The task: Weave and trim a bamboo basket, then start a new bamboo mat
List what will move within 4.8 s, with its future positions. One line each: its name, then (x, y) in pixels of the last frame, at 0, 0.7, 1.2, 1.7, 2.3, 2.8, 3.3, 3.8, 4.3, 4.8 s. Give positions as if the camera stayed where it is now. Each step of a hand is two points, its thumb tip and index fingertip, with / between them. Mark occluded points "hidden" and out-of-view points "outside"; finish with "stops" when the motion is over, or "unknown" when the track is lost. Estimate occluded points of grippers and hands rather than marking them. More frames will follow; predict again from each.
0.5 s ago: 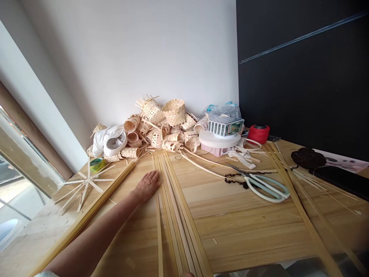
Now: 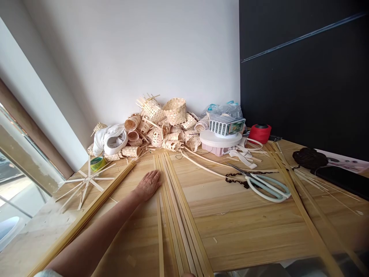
left hand: (161, 182)/(162, 174) (162, 182)/(161, 174) (159, 181)/(159, 173) (158, 202)/(157, 186) (160, 202)/(159, 185) stops

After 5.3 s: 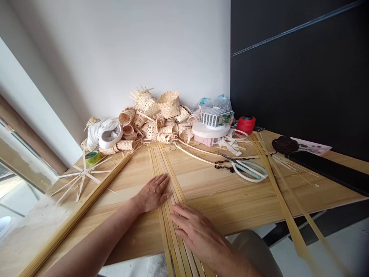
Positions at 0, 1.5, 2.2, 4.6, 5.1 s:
right hand: (181, 229)/(170, 225) (177, 186)/(168, 175) (176, 186)/(167, 176) (248, 245)/(221, 221) outside/(368, 262)

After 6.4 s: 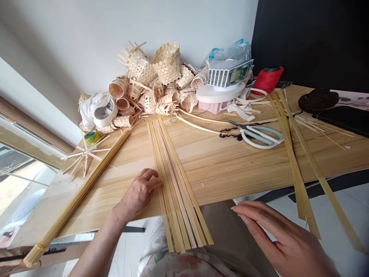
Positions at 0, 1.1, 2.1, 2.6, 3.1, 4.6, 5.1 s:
single bamboo strip: (310, 158) (310, 158) (310, 158) (310, 158) (310, 158) outside outside
left hand: (152, 182)/(165, 186) (165, 188)/(181, 190) (181, 194)/(197, 198) (165, 156)/(171, 148) (171, 155)/(177, 149) (170, 154)/(176, 148) (171, 154)/(174, 148)
right hand: (246, 218)/(233, 211) (258, 223)/(243, 217) (264, 233)/(247, 229) (301, 224)/(285, 215) unknown

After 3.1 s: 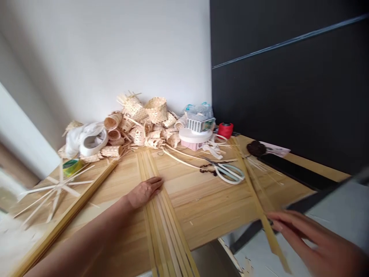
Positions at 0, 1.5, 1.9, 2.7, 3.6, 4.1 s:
single bamboo strip: (261, 187) (305, 206) outside (284, 205) (274, 193) (274, 193)
small bunch of bamboo strips: (253, 192) (253, 192) (253, 192) (253, 192) (263, 200) (261, 197)

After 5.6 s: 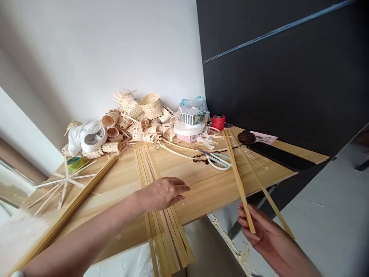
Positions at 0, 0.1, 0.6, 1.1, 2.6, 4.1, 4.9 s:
small bunch of bamboo strips: (238, 178) (234, 178) (233, 178) (226, 182) (228, 183) (223, 170) hidden
tied bundle of bamboo strips: (75, 203) (75, 203) (75, 203) (75, 203) (75, 203) (75, 203) (55, 229)
left hand: (184, 197)/(191, 193) (196, 191)/(199, 186) (237, 185)/(234, 179) unknown
right hand: (242, 205)/(238, 202) (239, 204)/(235, 201) (235, 203)/(230, 199) (232, 204)/(229, 201) (238, 199)/(229, 203) unknown

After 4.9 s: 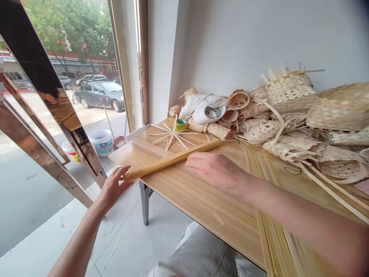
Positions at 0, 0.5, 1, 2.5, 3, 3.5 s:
tied bundle of bamboo strips: (172, 160) (170, 160) (170, 160) (187, 174) stops

